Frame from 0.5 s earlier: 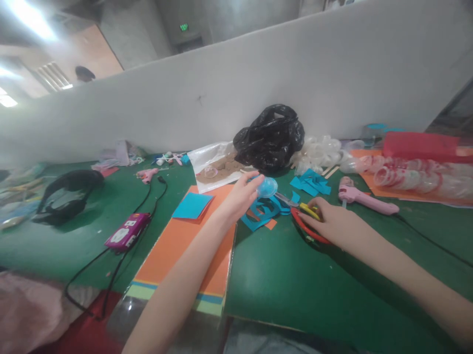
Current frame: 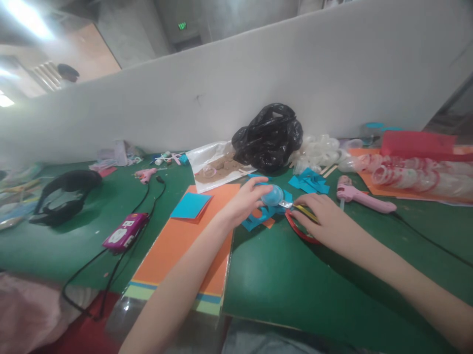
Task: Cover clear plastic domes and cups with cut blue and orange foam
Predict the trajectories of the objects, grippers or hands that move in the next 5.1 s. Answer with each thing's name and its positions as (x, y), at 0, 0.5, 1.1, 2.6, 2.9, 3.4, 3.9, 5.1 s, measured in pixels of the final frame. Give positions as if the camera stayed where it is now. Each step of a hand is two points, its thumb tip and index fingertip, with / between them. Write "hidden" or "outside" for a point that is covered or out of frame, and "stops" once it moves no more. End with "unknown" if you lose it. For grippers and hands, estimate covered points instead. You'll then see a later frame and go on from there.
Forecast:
clear plastic dome with blue foam: (272, 196) (278, 200) (279, 199) (290, 201) stops
left hand: (273, 186)/(270, 181) (285, 198)/(278, 186) (285, 199)/(279, 187) (286, 192)/(288, 198) (287, 193)/(284, 202) (286, 197)/(285, 204) (283, 198)/(283, 205) (283, 196)/(277, 206)
right hand: (292, 212)/(292, 211) (287, 213)/(286, 207) (288, 213)/(287, 204) (295, 198)/(298, 198) (296, 198)/(298, 199) (298, 195)/(301, 198) (297, 197)/(300, 198) (297, 196)/(300, 205)

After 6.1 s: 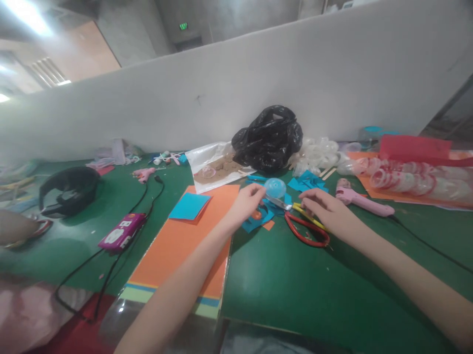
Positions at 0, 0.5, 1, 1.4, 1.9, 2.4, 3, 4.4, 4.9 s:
clear plastic dome with blue foam: (274, 190) (247, 183) (246, 184) (249, 186) (250, 185) (249, 185) (250, 185) (275, 198) (280, 200)
pink hot glue gun: (358, 200) (358, 200) (358, 200) (358, 200) (358, 200) (358, 200) (358, 200) (356, 197) (372, 183)
small clear plastic cup: hidden hidden hidden hidden hidden (294, 163) (295, 161) (294, 185) (294, 185)
left hand: (265, 189)/(265, 197) (242, 184)/(241, 189) (241, 188)/(239, 190) (238, 184)/(239, 185) (248, 186)/(251, 185) (249, 186)/(246, 177) (253, 187)/(250, 180) (281, 204)/(277, 188) (286, 207)/(282, 191)
right hand: (301, 199)/(299, 202) (292, 215)/(288, 217) (292, 216)/(288, 218) (294, 214)/(292, 216) (297, 174)/(293, 169) (300, 172)/(299, 173) (299, 159)/(303, 160) (354, 206)/(357, 202) (359, 195)/(364, 198)

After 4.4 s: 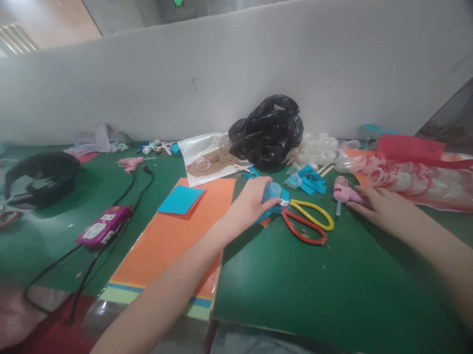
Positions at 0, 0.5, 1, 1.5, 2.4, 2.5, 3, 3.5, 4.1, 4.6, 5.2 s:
pink hot glue gun: (350, 195) (369, 182) (354, 184) (327, 198) (327, 198) (326, 198) (326, 198) (325, 198) (325, 198) (331, 193) (327, 198)
left hand: (278, 201)/(274, 183) (284, 204)/(280, 186) (286, 208)/(281, 193) stops
right hand: (348, 203)/(351, 200) (356, 193)/(359, 196) (335, 194)/(336, 205) (312, 210)/(332, 230) (311, 211)/(330, 230) (311, 212)/(330, 229) (310, 211)/(329, 229) (311, 212)/(329, 228) (310, 211)/(329, 229) (314, 205)/(326, 224) (311, 211)/(322, 225)

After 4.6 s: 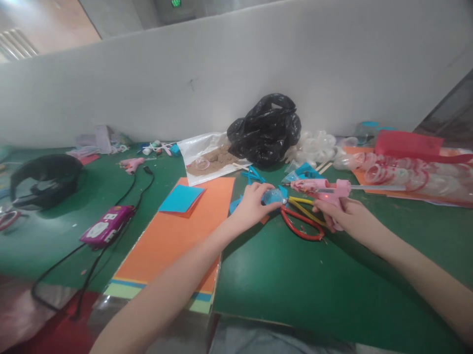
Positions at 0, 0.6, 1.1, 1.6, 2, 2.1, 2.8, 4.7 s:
pink hot glue gun: (328, 190) (324, 194) (323, 195) (323, 195) (324, 195) (326, 193) (329, 194) (361, 179)
right hand: (311, 201)/(323, 220) (308, 208)/(319, 221) (308, 208)/(325, 226) (307, 208)/(325, 226) (308, 206)/(326, 227) (309, 205)/(329, 226) (314, 206)/(331, 224) (348, 190)/(357, 182)

